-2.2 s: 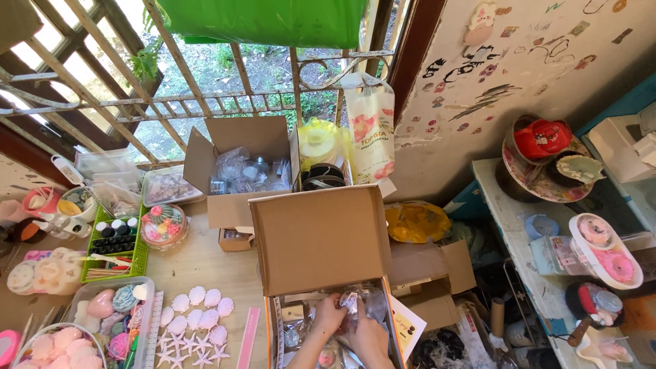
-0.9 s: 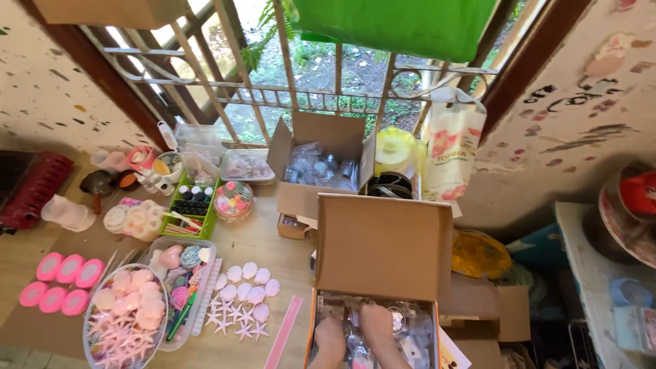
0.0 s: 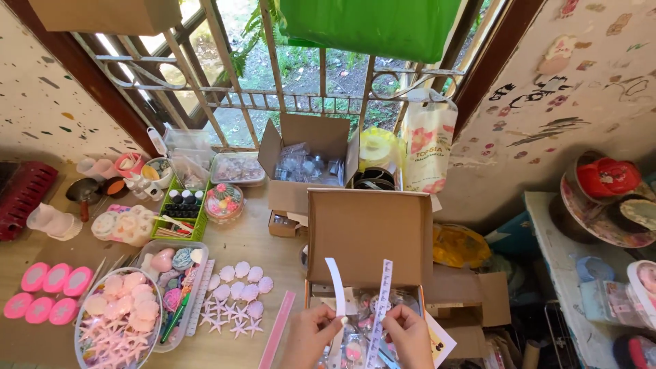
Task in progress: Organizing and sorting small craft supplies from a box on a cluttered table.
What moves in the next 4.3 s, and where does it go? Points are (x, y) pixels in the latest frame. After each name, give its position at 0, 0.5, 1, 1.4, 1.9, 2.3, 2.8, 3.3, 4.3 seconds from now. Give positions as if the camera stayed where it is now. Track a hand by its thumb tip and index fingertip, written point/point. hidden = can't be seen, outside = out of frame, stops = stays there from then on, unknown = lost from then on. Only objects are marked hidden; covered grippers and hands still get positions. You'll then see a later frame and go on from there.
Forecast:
white printed label strip: (339, 302) (347, 304) (377, 316) (376, 349) (375, 338) (374, 329) (399, 350) (408, 361) outside
white printed label strip: (381, 307) (354, 330) (390, 308) (425, 324) (449, 367) (433, 352) (405, 348) (412, 360) outside
left hand: (340, 320)/(336, 325) (348, 327)/(341, 329) (362, 326)/(359, 313) (364, 307)/(362, 303) (368, 343)/(368, 329) (372, 322)/(380, 320) (394, 343)/(405, 342) (398, 364)/(407, 360) (411, 349)/(417, 355)
right hand: (386, 317)/(387, 320) (359, 334)/(360, 325) (390, 329)/(384, 324) (426, 336)/(415, 332) (452, 368)/(443, 363) (441, 353)/(427, 347) (412, 346)/(415, 339) (451, 339)/(459, 320) (428, 355)/(431, 343)

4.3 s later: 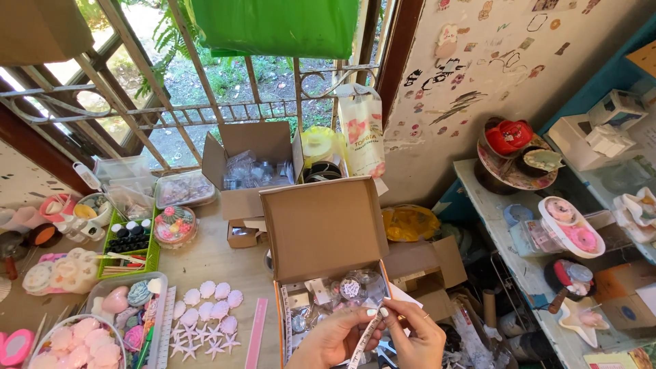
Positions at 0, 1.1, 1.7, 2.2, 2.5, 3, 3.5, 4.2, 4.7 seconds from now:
black-handled scissors: (362, 336) (362, 336) (362, 336) (362, 336) (379, 339) (377, 329) (375, 321) stops
white printed label strip: (367, 335) (366, 368) (401, 365) (373, 320) (325, 299) (334, 293) (339, 294) stops
white printed label strip: (369, 334) (366, 367) (401, 364) (374, 319) (327, 298) (335, 291) (340, 293) stops
left hand: (371, 311)/(378, 315) (362, 358)/(367, 361) (390, 367)/outside (369, 325)/(366, 325) (326, 302)/(328, 302) (338, 295)/(330, 297) (342, 300)/(340, 302) (341, 300)/(337, 304) (335, 294)/(338, 300)
right hand: (386, 312)/(387, 300) (380, 357)/(377, 347) (407, 356)/(409, 351) (389, 321)/(388, 316) (393, 365)/(397, 348) unknown

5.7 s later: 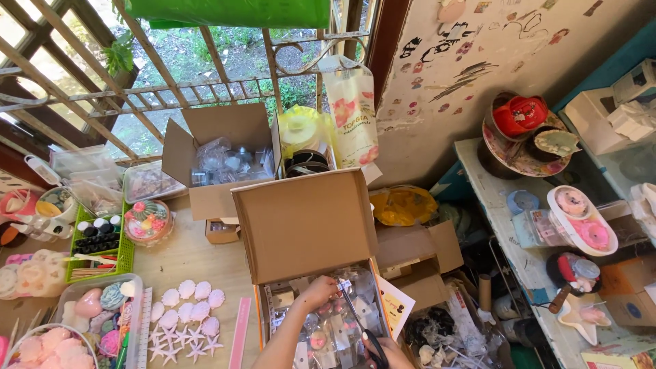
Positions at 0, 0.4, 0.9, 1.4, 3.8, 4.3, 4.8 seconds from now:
black-handled scissors: (361, 326) (359, 325) (356, 323) (383, 327) (366, 335) (360, 328) (359, 325)
white printed label strip: (340, 286) (340, 286) (337, 288) (327, 289) (344, 284) (345, 285) (337, 288)
left hand: (338, 290)/(340, 297) (337, 290)/(338, 298) (336, 292)/(336, 298) (321, 289)/(326, 287) (337, 288)/(339, 293) stops
right hand: (363, 335)/(367, 355) (363, 334)/(368, 356) (360, 336)/(366, 355) (371, 341)/(375, 344) (365, 345)/(369, 359) stops

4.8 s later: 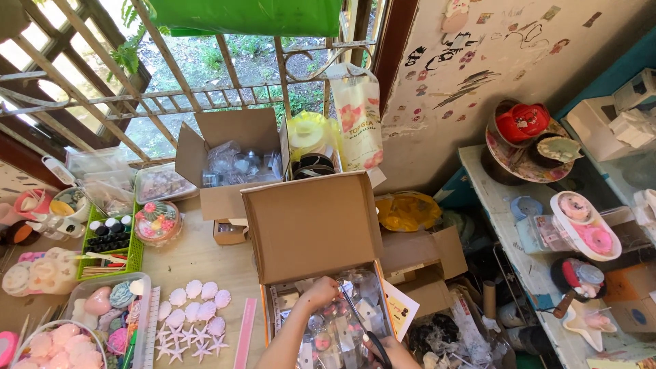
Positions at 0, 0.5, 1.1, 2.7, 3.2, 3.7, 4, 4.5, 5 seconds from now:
black-handled scissors: (363, 326) (361, 323) (370, 324) hidden hidden (362, 332) (358, 329) (353, 328) (379, 329)
white printed label strip: (341, 289) (337, 290) (325, 286) (350, 289) (350, 289) (346, 289) (341, 289) (337, 291) (331, 292)
white printed label strip: (341, 289) (337, 290) (325, 286) (351, 289) (351, 289) (347, 289) (341, 289) (337, 291) (331, 292)
left hand: (338, 292)/(339, 296) (335, 298)/(339, 304) (323, 290)/(326, 295) (340, 291)/(343, 294) (341, 293)/(343, 294) (337, 291)/(339, 295) (336, 291)/(336, 297) (335, 294)/(335, 299) (326, 294)/(331, 291)
right hand: (364, 339)/(373, 360) (363, 331)/(372, 353) (378, 332)/(383, 348) unknown

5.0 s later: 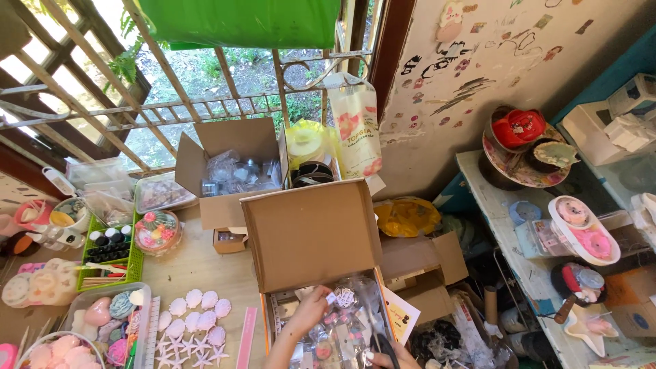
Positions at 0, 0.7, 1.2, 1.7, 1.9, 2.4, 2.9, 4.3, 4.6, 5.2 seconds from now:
black-handled scissors: (379, 335) (399, 296) (382, 321) (368, 340) (367, 338) (363, 333) (358, 329) (389, 293) (396, 291) (369, 341)
white printed label strip: (331, 298) (364, 313) (356, 298) (354, 300) (353, 299) (347, 298) (339, 298) (356, 307) (357, 308) (348, 290)
white printed label strip: (331, 298) (365, 313) (357, 299) (355, 300) (354, 299) (347, 298) (339, 298) (358, 309) (359, 308) (349, 290)
left hand: (326, 300)/(331, 298) (352, 321)/(359, 314) (349, 305)/(350, 301) (347, 304)/(346, 305) (346, 304)/(345, 304) (343, 301)/(344, 305) (337, 301)/(339, 306) (349, 313)/(351, 287) (346, 313)/(350, 310) (339, 294)/(341, 296)
right hand: (370, 353)/(375, 352) (378, 309)/(387, 306) unknown

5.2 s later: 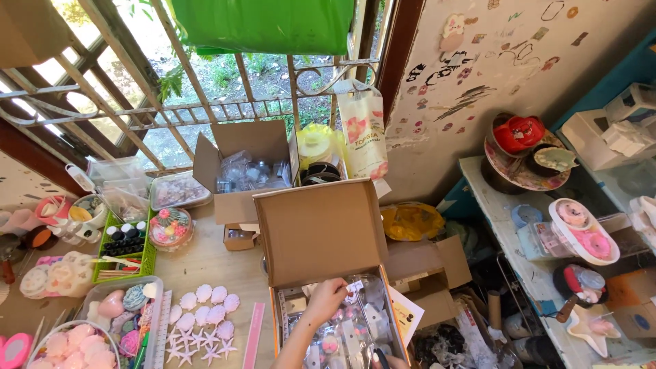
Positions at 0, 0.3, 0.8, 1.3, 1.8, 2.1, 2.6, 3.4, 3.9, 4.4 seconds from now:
black-handled scissors: (373, 341) (370, 333) (366, 335) (360, 333) (391, 330) (395, 294) (404, 294) hidden hidden (373, 346)
white printed label strip: (354, 287) (354, 290) (351, 294) (342, 298) (335, 293) (364, 301) (370, 309) (360, 290) (358, 292) (359, 296)
white printed label strip: (355, 287) (355, 290) (352, 294) (342, 298) (335, 293) (366, 304) (371, 309) (361, 291) (359, 291) (360, 296)
left hand: (345, 291)/(346, 293) (347, 293)/(347, 296) (345, 295)/(346, 296) (341, 301)/(342, 306) (332, 297)/(335, 295) (360, 310)/(362, 280) (360, 314)/(363, 314) (351, 293)/(355, 301) (348, 295)/(351, 299) (349, 297)/(351, 305)
right hand: (379, 348)/(379, 362) (371, 349)/(374, 366) (368, 350)/(371, 368) (361, 340)/(367, 360) (382, 341)/(384, 344) (373, 312)/(385, 308) (379, 313)/(390, 309) unknown

